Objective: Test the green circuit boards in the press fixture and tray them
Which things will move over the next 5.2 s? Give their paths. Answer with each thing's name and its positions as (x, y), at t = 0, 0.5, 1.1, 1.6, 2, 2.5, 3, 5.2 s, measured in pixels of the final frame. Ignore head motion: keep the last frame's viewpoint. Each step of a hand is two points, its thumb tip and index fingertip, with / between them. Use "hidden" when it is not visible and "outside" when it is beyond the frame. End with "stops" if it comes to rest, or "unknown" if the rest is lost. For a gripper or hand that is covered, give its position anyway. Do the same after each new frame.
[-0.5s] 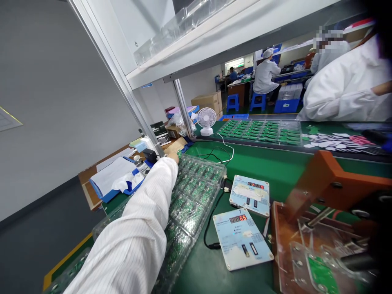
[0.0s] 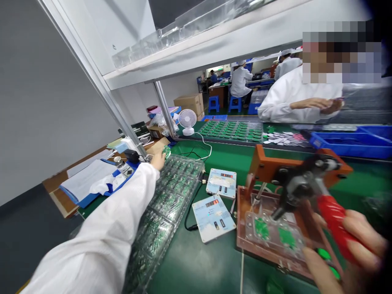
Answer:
red-handled press lever: hidden (326, 217) (326, 217) (326, 217) (326, 217) (332, 220) (382, 113) (315, 119)
handful of green circuit boards: (167, 152) outside outside outside outside stops
left hand: (168, 153)/(168, 154) outside outside outside/(269, 292) (242, 271)/(236, 293) (245, 275)/(225, 288) (244, 274)/(224, 286) unknown

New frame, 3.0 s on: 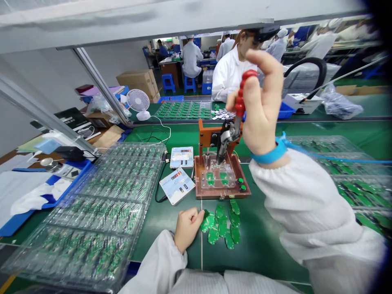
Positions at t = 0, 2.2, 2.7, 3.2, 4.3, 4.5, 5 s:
red-handled press lever: (243, 92) (226, 97) stops
green circuit board: (210, 178) outside outside hidden hidden hidden hidden
green circuit board: (224, 178) outside hidden hidden hidden hidden hidden
green circuit board: hidden hidden hidden hidden (207, 223) (207, 223) (211, 185)
green circuit board: hidden hidden hidden hidden (245, 208) (247, 210) (233, 185)
right hand: (250, 80)/(238, 61) outside outside (371, 215)/(358, 204) (247, 215)/(237, 208) (248, 216)/(238, 208) (232, 189)/(228, 181)

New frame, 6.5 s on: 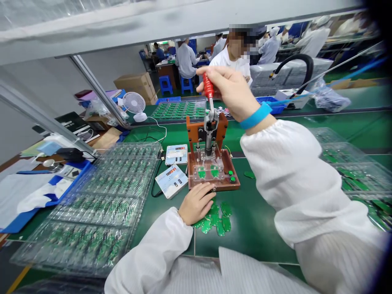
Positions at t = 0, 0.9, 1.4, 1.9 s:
red-handled press lever: (208, 85) (211, 142) stops
left hand: (212, 201)/(218, 195) (212, 204)/(217, 199) (183, 178)/(183, 162) (180, 184)/(180, 160)
right hand: (207, 65)/(196, 79) (214, 163)/(206, 153) (215, 165)/(208, 154) (215, 164)/(210, 152)

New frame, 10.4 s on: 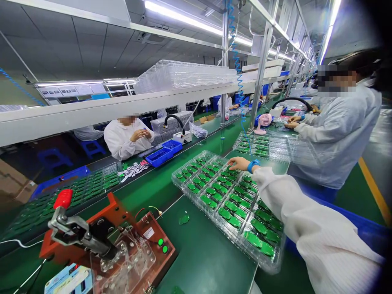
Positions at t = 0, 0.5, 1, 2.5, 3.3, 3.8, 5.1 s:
red-handled press lever: (64, 198) (64, 198) (64, 198) (64, 198) outside (77, 277) (77, 273)
green circuit board: hidden hidden outside (121, 292) (121, 292) hidden hidden
right hand: (225, 160)/(225, 157) (217, 176)/(217, 175) outside (140, 219)/(133, 219) outside outside outside

